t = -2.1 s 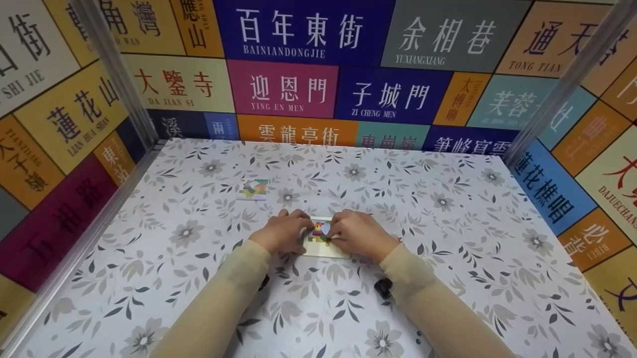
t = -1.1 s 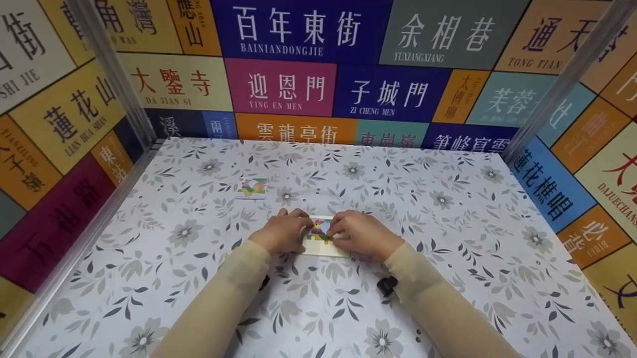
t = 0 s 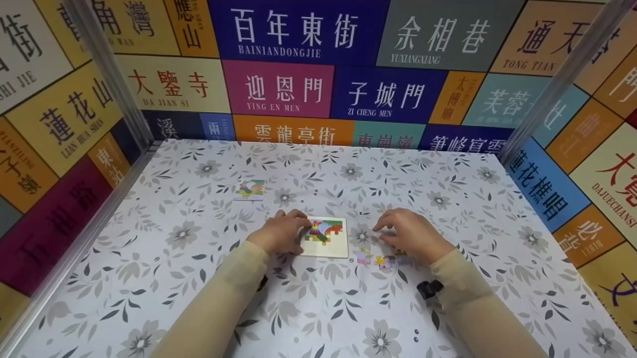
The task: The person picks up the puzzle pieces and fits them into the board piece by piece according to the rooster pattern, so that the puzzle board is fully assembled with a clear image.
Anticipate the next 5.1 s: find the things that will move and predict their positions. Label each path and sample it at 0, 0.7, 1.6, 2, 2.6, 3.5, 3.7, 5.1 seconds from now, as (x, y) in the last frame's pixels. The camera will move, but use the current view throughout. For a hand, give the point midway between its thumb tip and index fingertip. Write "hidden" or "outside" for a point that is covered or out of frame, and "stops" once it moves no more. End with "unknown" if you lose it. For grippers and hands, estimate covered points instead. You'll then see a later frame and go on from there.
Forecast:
orange puzzle piece: hidden (393, 241) (391, 238) (385, 235) (373, 235) (353, 234) (347, 234) (334, 234)
right hand: (383, 230) (402, 238) (402, 238) (396, 236) (386, 236) (364, 235) (361, 234) (346, 236)

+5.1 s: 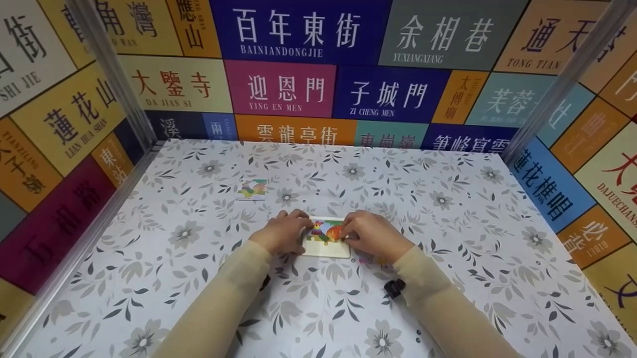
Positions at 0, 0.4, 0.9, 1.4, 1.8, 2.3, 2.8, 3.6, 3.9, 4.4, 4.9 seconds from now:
pink and lavender puzzle piece: (364, 259) (364, 259) (364, 259) (364, 259) (364, 259) (364, 259) (366, 259) (361, 252) (358, 250) (354, 247) (340, 244)
right hand: (348, 236) (346, 236) (347, 236) (352, 238) (365, 243) (371, 251) (373, 254) (368, 250) (366, 248) (358, 247) (347, 244)

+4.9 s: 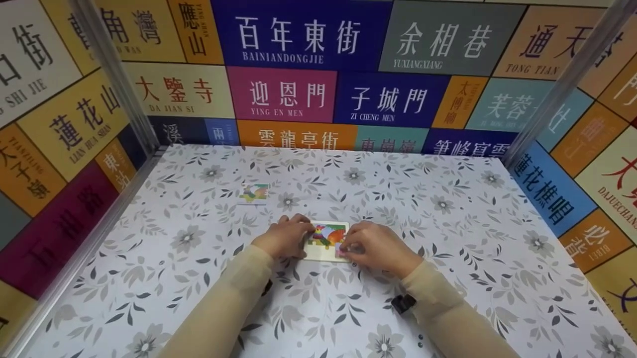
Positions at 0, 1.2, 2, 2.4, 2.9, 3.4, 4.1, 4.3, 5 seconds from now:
pink and lavender puzzle piece: (341, 249) (313, 249) stops
right hand: (348, 248) (321, 250) (321, 249) (320, 249) (322, 250) (338, 245) (372, 246) (375, 247) (385, 248)

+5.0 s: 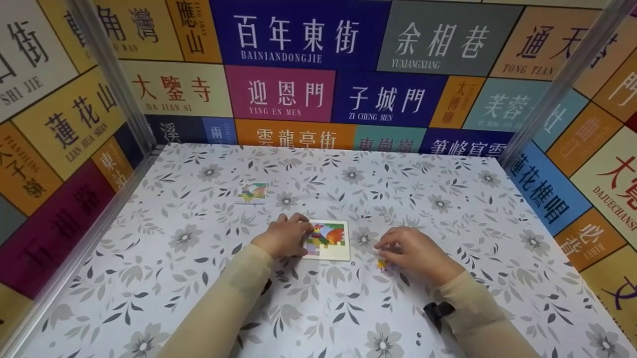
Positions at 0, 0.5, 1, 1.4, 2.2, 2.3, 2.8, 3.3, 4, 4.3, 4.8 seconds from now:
yellow and lavender puzzle piece: (383, 265) (384, 264) (382, 263) (379, 261) (365, 255) (363, 256) (354, 253) (339, 250) (324, 248) stops
right hand: (383, 246) (388, 257) (392, 261) (388, 260) (373, 256) (371, 255) (363, 252) (348, 252) (335, 249) stops

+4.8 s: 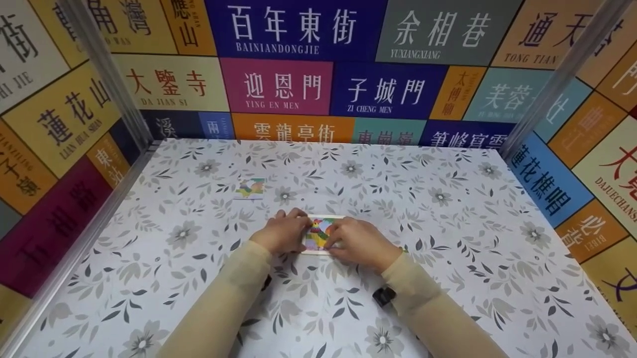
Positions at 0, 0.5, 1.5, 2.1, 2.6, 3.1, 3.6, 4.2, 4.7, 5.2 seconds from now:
green and lavender puzzle piece: hidden hidden hidden hidden (403, 253) (406, 255) (400, 253) (389, 247) (376, 244) (361, 244)
right hand: (334, 246) (350, 243) (381, 241) (392, 243) (402, 249) (407, 253) (405, 252) (394, 248) (382, 246) (366, 245)

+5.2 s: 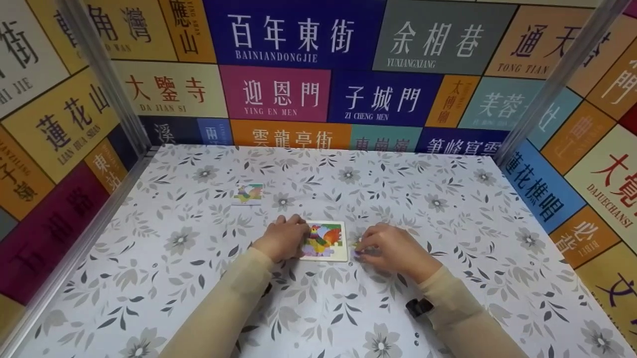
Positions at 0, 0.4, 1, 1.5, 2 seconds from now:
green and lavender puzzle piece: (358, 250) (344, 249) (334, 251) stops
right hand: (364, 250) (353, 252) (344, 251) stops

